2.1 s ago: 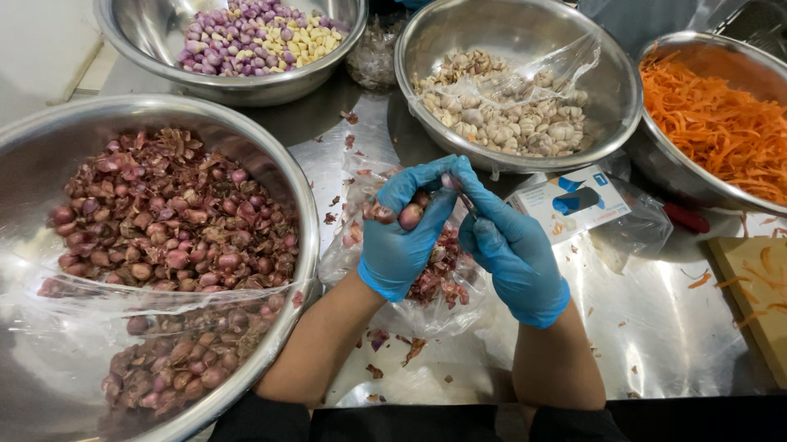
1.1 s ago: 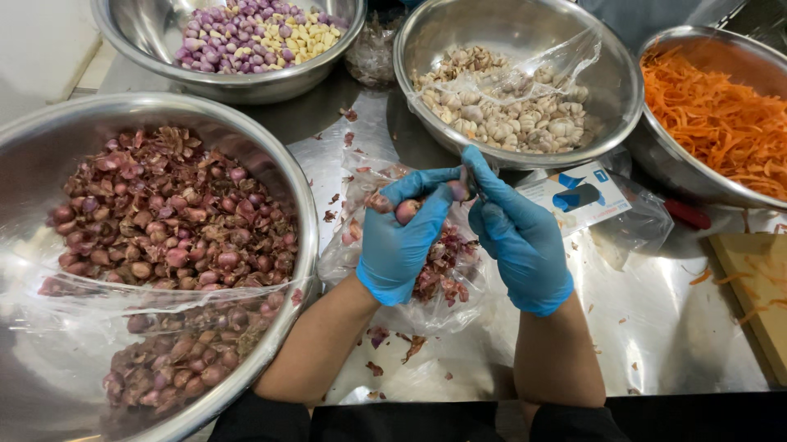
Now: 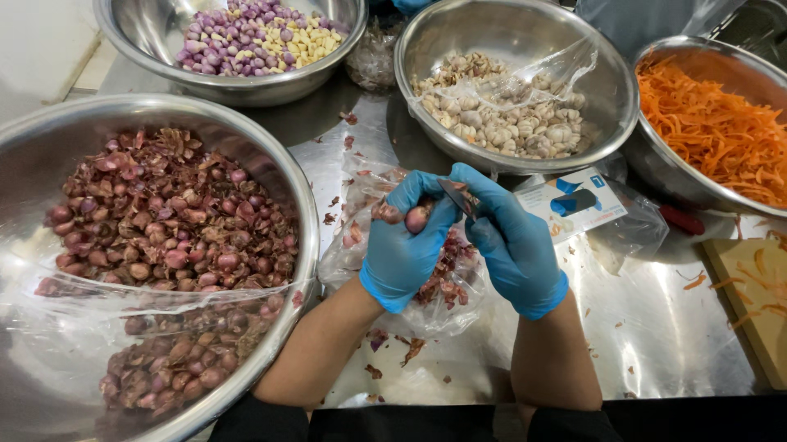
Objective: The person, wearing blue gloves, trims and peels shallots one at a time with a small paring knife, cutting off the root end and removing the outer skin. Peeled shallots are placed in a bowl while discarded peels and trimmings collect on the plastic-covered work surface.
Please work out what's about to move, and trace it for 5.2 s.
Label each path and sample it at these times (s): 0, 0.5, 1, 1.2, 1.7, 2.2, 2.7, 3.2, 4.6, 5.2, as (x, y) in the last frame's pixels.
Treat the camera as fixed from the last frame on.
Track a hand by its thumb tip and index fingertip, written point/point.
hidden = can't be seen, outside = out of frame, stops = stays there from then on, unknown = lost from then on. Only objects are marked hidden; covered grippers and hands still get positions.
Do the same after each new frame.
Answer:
small paring knife: (459, 199) (469, 182) (447, 174) (473, 173) (459, 206) (456, 188) (463, 214) (487, 209) (444, 205) (453, 211)
single small purple shallot: (457, 192) (467, 196) (458, 190) (458, 198) (463, 199) (449, 198) (467, 206) (471, 208) (436, 176) (465, 206)
handful of unpeeled shallots: (412, 217) (417, 210) (422, 211) (424, 215) (417, 221) (417, 222) (430, 229) (435, 234) (413, 201) (437, 228)
left hand: (455, 201)/(457, 194) (464, 202)/(465, 191) (455, 192)/(461, 193) (461, 202)/(458, 202) (448, 203)/(454, 196) (458, 207)/(457, 191) (469, 222)/(470, 211) (474, 220)/(474, 212) (441, 193)/(444, 178) (470, 226)/(467, 214)
right hand: (473, 220)/(467, 175) (481, 209)/(477, 182) (469, 202)/(465, 177) (485, 203)/(473, 195) (472, 237)/(473, 175) (471, 221)/(467, 176) (488, 235)/(484, 177) (489, 228)/(483, 172) (436, 223)/(442, 205) (481, 228)/(472, 182)

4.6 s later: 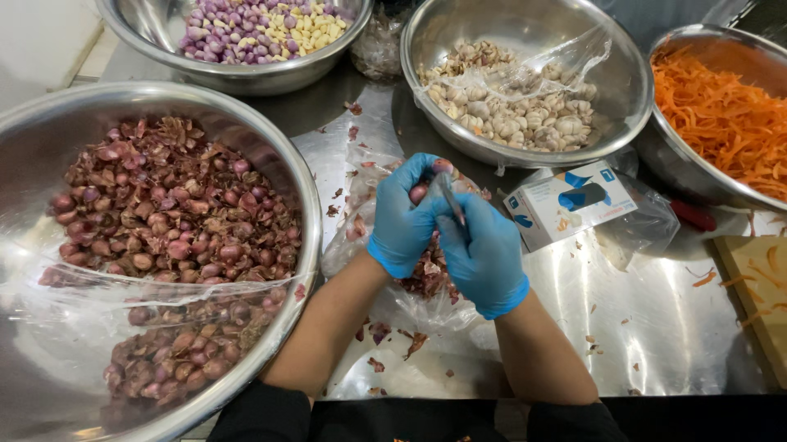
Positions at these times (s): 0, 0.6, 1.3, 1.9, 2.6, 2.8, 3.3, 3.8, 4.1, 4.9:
small paring knife: (450, 198) (459, 205) (469, 201) (467, 192) (465, 175) (465, 171) (498, 184) (538, 183) (513, 190) (467, 206)
single small purple shallot: (441, 168) (471, 199) (470, 195) (460, 189) (444, 167) (450, 180) (465, 194) (481, 197) (477, 196) (468, 190)
handful of unpeeled shallots: (418, 194) (442, 222) (439, 220) (437, 219) (422, 202) (424, 205) (438, 216) (433, 212) (438, 218) (424, 205)
left hand: (447, 186)/(450, 170) (476, 220)/(473, 208) (472, 204)/(471, 201) (468, 205)/(466, 197) (444, 176)/(446, 160) (454, 183)/(460, 169) (454, 183)/(473, 195) (475, 200)/(484, 188) (474, 203)/(473, 182) (463, 192)/(468, 182)
right hand: (441, 217)/(448, 198) (488, 223)/(479, 175) (493, 222)/(487, 165) (489, 220)/(478, 172) (477, 196)/(462, 158) (479, 199)/(465, 157) (469, 209)/(479, 182) (485, 199)/(501, 167) (484, 206)/(488, 181) (497, 224)/(493, 166)

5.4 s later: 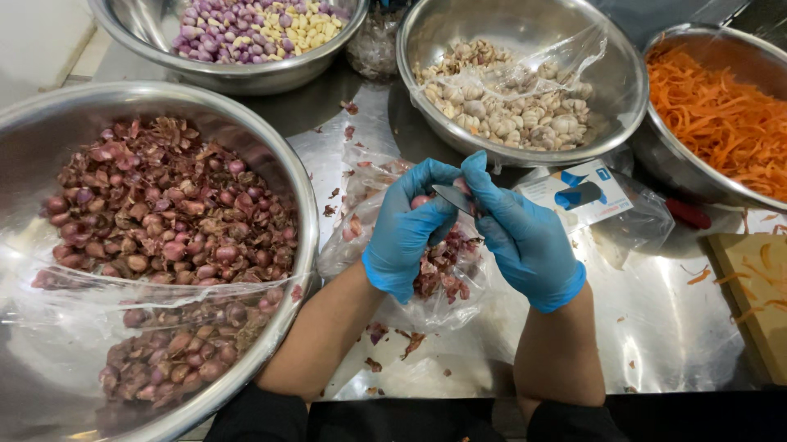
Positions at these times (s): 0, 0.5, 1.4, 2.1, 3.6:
small paring knife: (457, 199) (467, 189) (458, 175) (456, 189) hidden
handful of unpeeled shallots: (421, 203) (426, 209) (420, 203) (425, 212) (410, 178)
left hand: (453, 197)/(459, 184) (469, 207)/(469, 189) (460, 191)/(467, 196) (459, 201)/(469, 183) (407, 161)/(419, 171)

